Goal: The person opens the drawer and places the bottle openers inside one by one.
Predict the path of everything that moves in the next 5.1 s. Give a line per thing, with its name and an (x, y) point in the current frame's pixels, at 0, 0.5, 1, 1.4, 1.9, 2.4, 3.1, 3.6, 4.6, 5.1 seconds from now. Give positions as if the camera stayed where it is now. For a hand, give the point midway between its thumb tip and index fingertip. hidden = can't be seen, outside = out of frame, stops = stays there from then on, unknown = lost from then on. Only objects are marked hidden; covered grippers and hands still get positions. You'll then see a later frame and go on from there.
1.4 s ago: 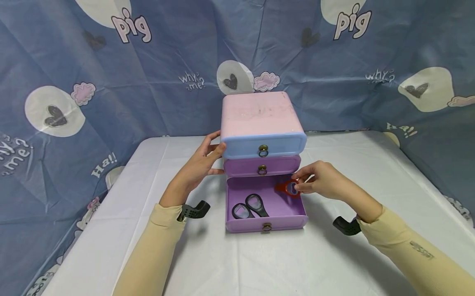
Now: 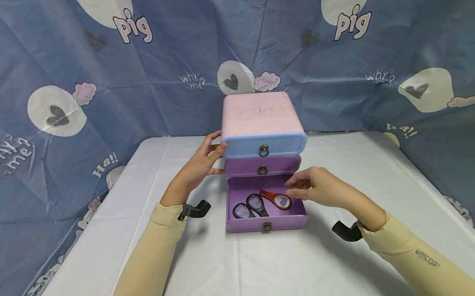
light purple plastic drawer with ring pull: (266, 209) (266, 209) (266, 209) (266, 210) (266, 209) (265, 204) (265, 199) (263, 193) (261, 182) (262, 182)
right hand: (281, 193) (269, 230) (261, 247) (264, 246) (264, 241) (263, 232) (262, 225) (264, 212) (258, 196) (269, 199)

